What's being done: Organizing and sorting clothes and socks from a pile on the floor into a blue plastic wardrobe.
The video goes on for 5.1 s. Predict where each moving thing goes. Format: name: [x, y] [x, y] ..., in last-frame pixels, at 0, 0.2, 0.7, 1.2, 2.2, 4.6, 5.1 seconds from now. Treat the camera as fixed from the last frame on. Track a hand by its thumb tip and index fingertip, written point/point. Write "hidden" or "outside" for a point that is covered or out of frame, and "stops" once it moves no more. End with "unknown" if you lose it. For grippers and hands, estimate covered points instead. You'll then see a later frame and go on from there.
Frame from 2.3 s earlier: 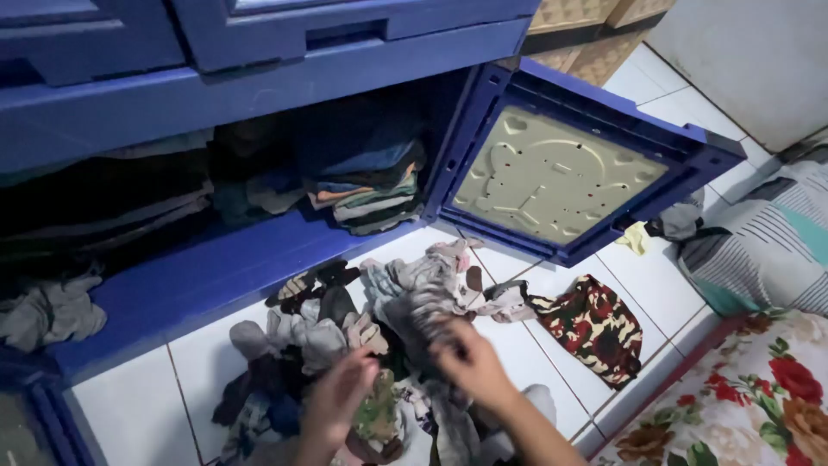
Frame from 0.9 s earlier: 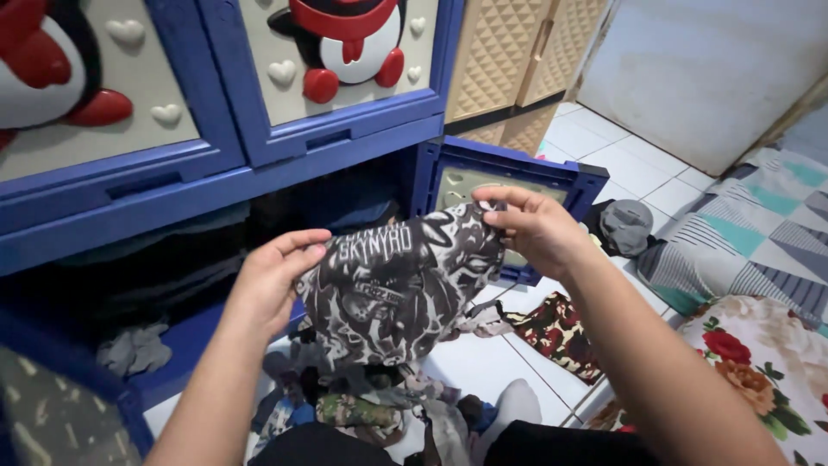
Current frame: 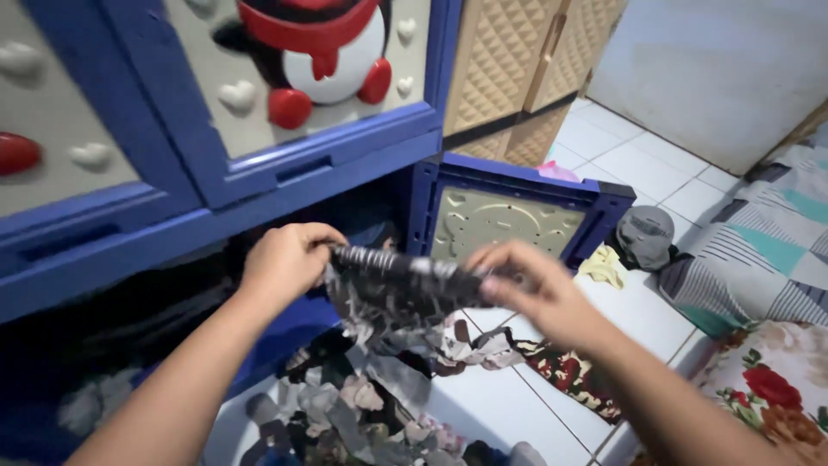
black and white printed cloth: [401, 295] [448, 301] [471, 272] [408, 372] [355, 431] outside outside
red camouflage cloth: [576, 375] [576, 375] [576, 375] [576, 375] [576, 375] [549, 355] [373, 408]
left hand: [328, 248]/[340, 247] [429, 246]/[428, 258] [464, 278]/[463, 272] [385, 394]/[398, 363] [342, 442]/[335, 393] outside [304, 400]/[306, 371]
right hand: [483, 290]/[477, 279] [472, 292]/[470, 282] [497, 258]/[491, 231] [440, 395]/[437, 378] outside/[351, 424] [531, 362]/[536, 361] [417, 362]/[396, 363]

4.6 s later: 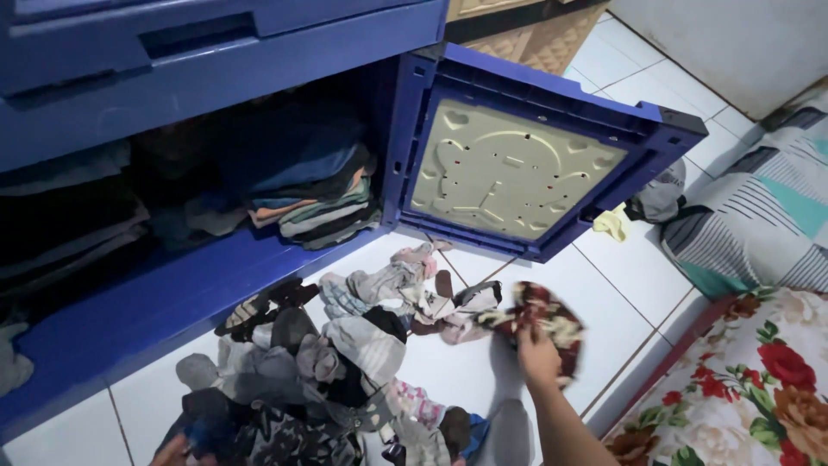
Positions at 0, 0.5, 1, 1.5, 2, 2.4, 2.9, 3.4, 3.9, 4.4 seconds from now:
red camouflage cloth: [543, 326] [339, 396] [259, 455] [301, 423] [264, 413] [260, 405] [284, 409] [261, 453] [301, 444] [274, 429]
left hand: [219, 444]/[197, 423] [240, 379]/[250, 334] [240, 432]/[257, 410] outside/[236, 431] [141, 403]/[174, 386] [97, 397]/[139, 380] [241, 417]/[259, 399] [268, 445]/[271, 409] [223, 447]/[219, 431] outside/[188, 465]
right hand: [520, 328]/[525, 326] [391, 334]/[365, 333] [311, 381]/[299, 376] [367, 344]/[351, 345] [391, 343]/[382, 342] [402, 346]/[415, 354] [328, 362]/[327, 365] [309, 447]/[296, 438] [410, 372]/[399, 356] outside

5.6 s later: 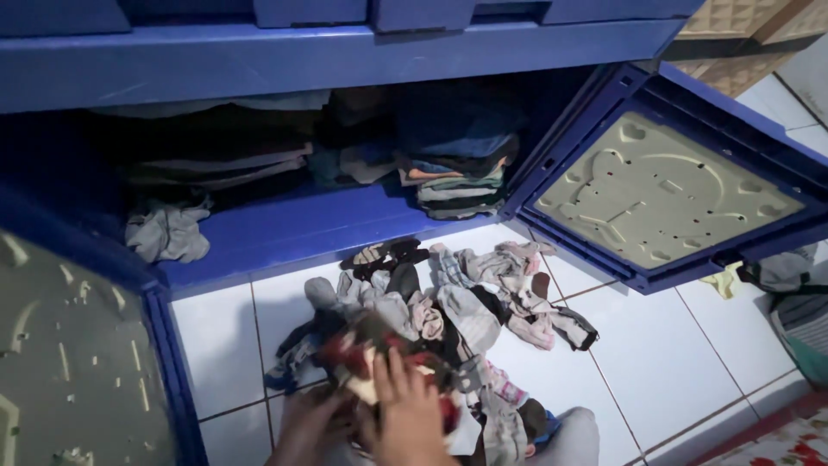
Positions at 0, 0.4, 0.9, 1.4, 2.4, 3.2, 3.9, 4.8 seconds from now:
red camouflage cloth: [386, 373] [389, 364] [390, 359] [251, 202] [212, 224] stops
bunch of assorted socks: [427, 337] [427, 337] [427, 337] [427, 337] [427, 337] [485, 307] [459, 307] [491, 303]
left hand: [344, 387]/[347, 392] [355, 393]/[358, 383] [375, 375]/[371, 358] [220, 207]/[225, 193] [351, 317]/[337, 301] [441, 323]/[436, 265] [394, 341]/[377, 299] [387, 309]/[378, 278]
right hand: [375, 403]/[389, 348] [390, 433]/[393, 361] [381, 422]/[380, 369] [423, 400]/[419, 373] [543, 390]/[547, 369] [546, 333]/[547, 287] [515, 298]/[543, 285] [607, 298]/[622, 273]

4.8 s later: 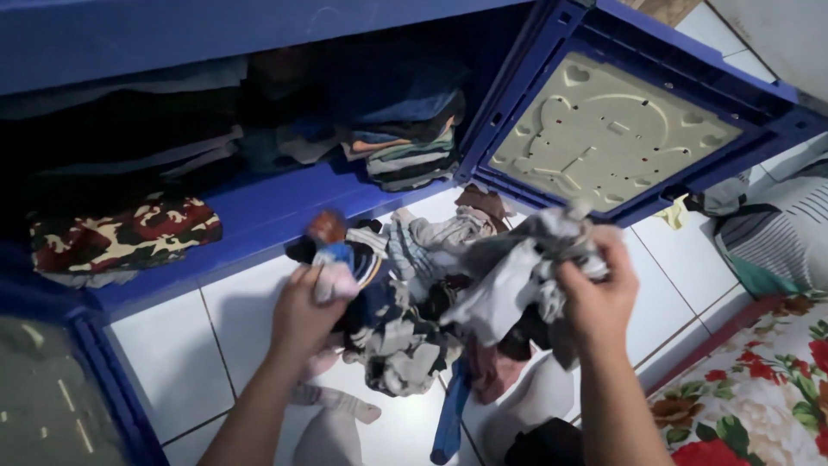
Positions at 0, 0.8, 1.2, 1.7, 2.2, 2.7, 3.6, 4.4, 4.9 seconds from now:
pink patterned cloth: [494, 369] [494, 368] [502, 326] [394, 327] [397, 340] [381, 378] [433, 343] [453, 328] [409, 345]
bunch of assorted socks: [427, 298] [395, 270] stops
left hand: [342, 304]/[329, 273] [301, 345]/[291, 328] [349, 340]/[342, 321] [345, 325]/[348, 315] [371, 321]/[371, 316] [396, 354]/[405, 323] [368, 348]/[380, 327] [296, 287]/[295, 284] [382, 323]/[391, 321]
right hand: [558, 267]/[571, 241] [515, 361]/[528, 347] [512, 329]/[512, 305] [447, 387]/[444, 377] [452, 355]/[453, 338] [419, 353]/[426, 294] [546, 293]/[521, 287] [659, 270]/[648, 265] [458, 311]/[462, 284]

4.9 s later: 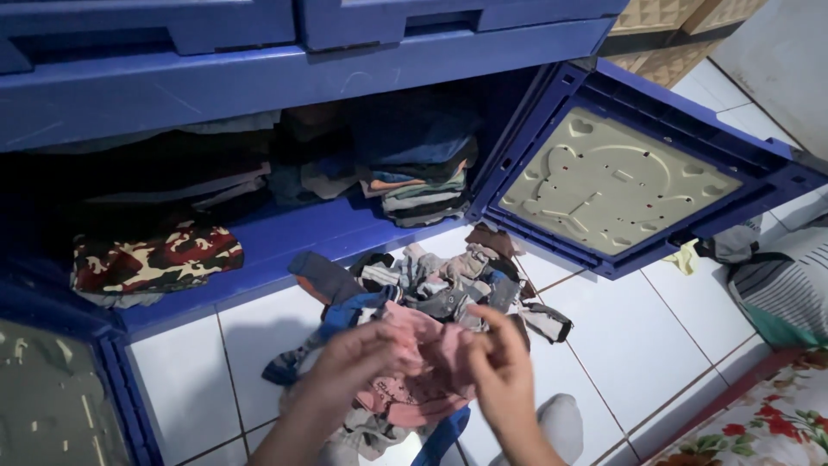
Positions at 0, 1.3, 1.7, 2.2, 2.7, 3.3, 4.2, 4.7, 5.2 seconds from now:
pink patterned cloth: [420, 369] [445, 371] [437, 357] [431, 387] [431, 359] [428, 415] [477, 376] [459, 349] [490, 380]
left hand: [395, 346]/[404, 345] [409, 398]/[387, 393] [378, 354]/[372, 325] [446, 385]/[441, 339] [330, 313]/[337, 301] [356, 347]/[356, 359] [390, 422]/[391, 390] [353, 314]/[346, 303] [345, 404]/[338, 416]
right hand: [468, 338]/[472, 311] [502, 332]/[492, 331] [559, 311]/[549, 309] [450, 372]/[440, 353] [564, 327]/[561, 317] [516, 409]/[510, 400] [639, 316]/[658, 293] [651, 289]/[665, 264] [635, 306]/[648, 279]

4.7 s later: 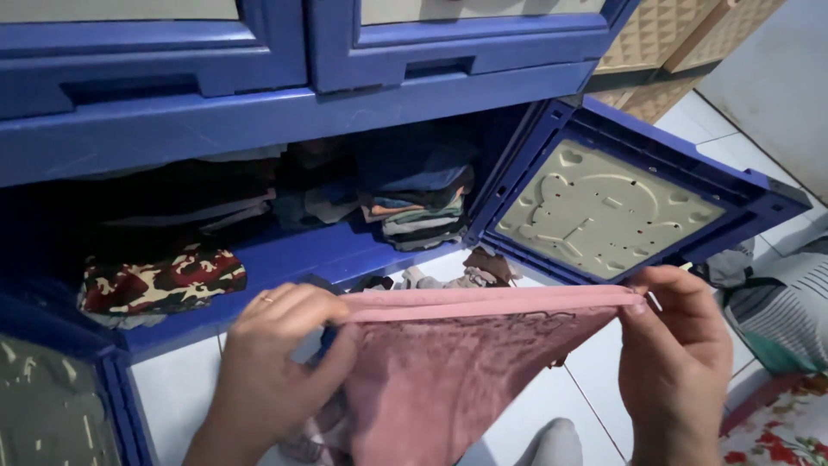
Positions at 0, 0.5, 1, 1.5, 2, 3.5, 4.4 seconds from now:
pink patterned cloth: [453, 362] [483, 393] [512, 396] [493, 261] [417, 378] [396, 354] [410, 382]
left hand: [351, 328]/[345, 318] [342, 417]/[335, 429] [373, 443]/[341, 432] [364, 212]/[373, 194] [297, 424]/[303, 410] [357, 384]/[346, 359] [370, 338]/[373, 303]
right hand: [635, 304]/[648, 280] [622, 320]/[634, 295] [689, 350]/[706, 330] [769, 278]/[788, 267] outside [447, 377]/[452, 355] [460, 347]/[459, 330]

